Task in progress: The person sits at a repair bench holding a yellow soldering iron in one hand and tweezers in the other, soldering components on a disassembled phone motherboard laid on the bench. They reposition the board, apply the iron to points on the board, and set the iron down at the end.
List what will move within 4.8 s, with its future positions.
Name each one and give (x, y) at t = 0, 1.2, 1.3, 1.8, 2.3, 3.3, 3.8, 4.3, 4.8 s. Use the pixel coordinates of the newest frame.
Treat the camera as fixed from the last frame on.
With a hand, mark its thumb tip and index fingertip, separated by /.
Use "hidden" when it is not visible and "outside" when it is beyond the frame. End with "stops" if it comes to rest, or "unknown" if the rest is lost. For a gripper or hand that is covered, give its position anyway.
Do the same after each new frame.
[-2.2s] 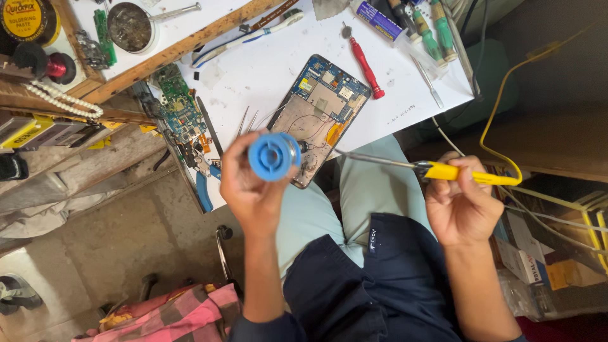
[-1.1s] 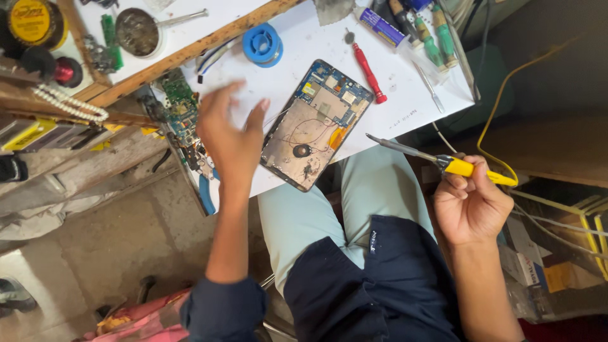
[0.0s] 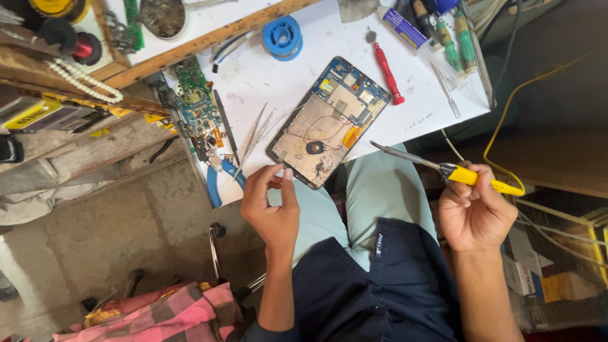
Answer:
metal tweezers: (249, 145) (221, 175) (224, 177) (224, 182) (222, 200) (291, 182) (291, 183) (291, 182) (299, 190)
left hand: (287, 170)/(279, 163) (223, 173)/(217, 168) (235, 171)/(229, 166) (231, 176)/(221, 171) (241, 190)/(230, 185) (293, 186)/(284, 182) (294, 186)/(286, 182) (295, 184)/(288, 182) (303, 187)/(300, 186)
right hand: (490, 177)/(476, 172) (492, 173)/(479, 169) (494, 172)/(481, 170) (495, 174)/(482, 170) (494, 174)/(481, 171) (488, 173)/(477, 170) (489, 173)/(478, 170) (490, 176)/(477, 172) (476, 193)/(473, 186)

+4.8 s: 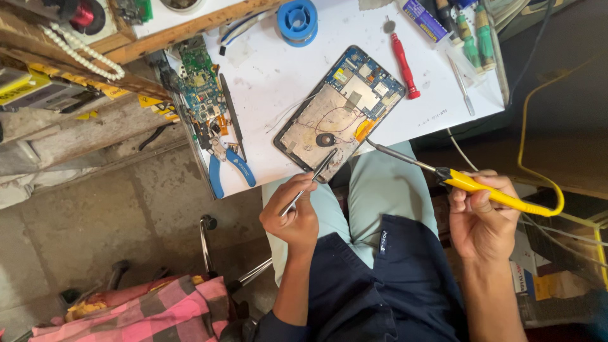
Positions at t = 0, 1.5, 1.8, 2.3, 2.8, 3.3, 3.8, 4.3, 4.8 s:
yellow soldering iron: (456, 179) (424, 190) stops
right hand: (484, 192)/(481, 185) (438, 205)/(440, 196) (437, 205)/(440, 196) (436, 204)/(439, 197) (439, 207)/(442, 198) (436, 203)/(441, 195) (437, 205)/(440, 196) (434, 205)/(437, 195) (440, 203)/(443, 194)

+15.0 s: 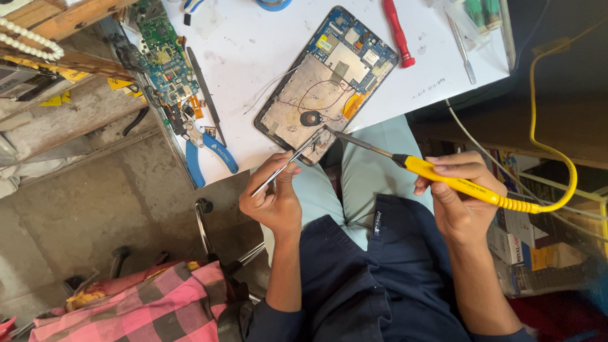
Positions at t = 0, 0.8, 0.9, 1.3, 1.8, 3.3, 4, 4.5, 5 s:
yellow soldering iron: (419, 166) (419, 166) (424, 165) (438, 160) (450, 156) (481, 145) (492, 146) stops
metal tweezers: (288, 161) (288, 162) (289, 162) (285, 163) (283, 155) (239, 156) (221, 148) (222, 140) (226, 113)
left hand: (291, 161)/(284, 160) (291, 161)/(283, 160) (290, 161)/(283, 160) (289, 162)/(281, 157) (282, 164)/(272, 157) (240, 160)/(228, 154) (217, 154)/(210, 147) (217, 146)/(212, 138) (217, 122)/(216, 112)
right hand: (436, 182)/(439, 173) (439, 184)/(440, 176) (445, 182)/(445, 173) (471, 174)/(465, 167) (478, 166)/(474, 159) (514, 153)/(504, 149) (526, 155)/(517, 151) stops

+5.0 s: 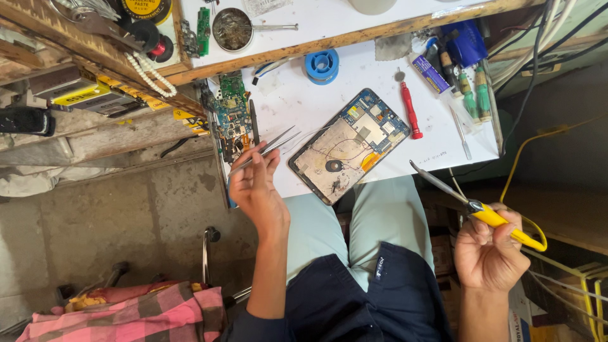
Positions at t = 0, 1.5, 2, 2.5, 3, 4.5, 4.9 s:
yellow soldering iron: (485, 214) (478, 216) (476, 215) (476, 215) (464, 218) (403, 217) (396, 223)
metal tweezers: (264, 151) (287, 177) (287, 177) (288, 176) (288, 184) (296, 184) (298, 182)
left hand: (256, 156)/(256, 149) (283, 182)/(274, 179) (283, 181)/(273, 178) (285, 178)/(276, 177) (283, 186)/(275, 187) (295, 183)/(287, 186) (296, 183)/(290, 185)
right hand: (514, 224)/(504, 220) (508, 227)/(499, 221) (507, 226)/(497, 221) (506, 227)/(496, 220) (493, 230)/(485, 223) (411, 228)/(415, 223) (404, 231)/(409, 230)

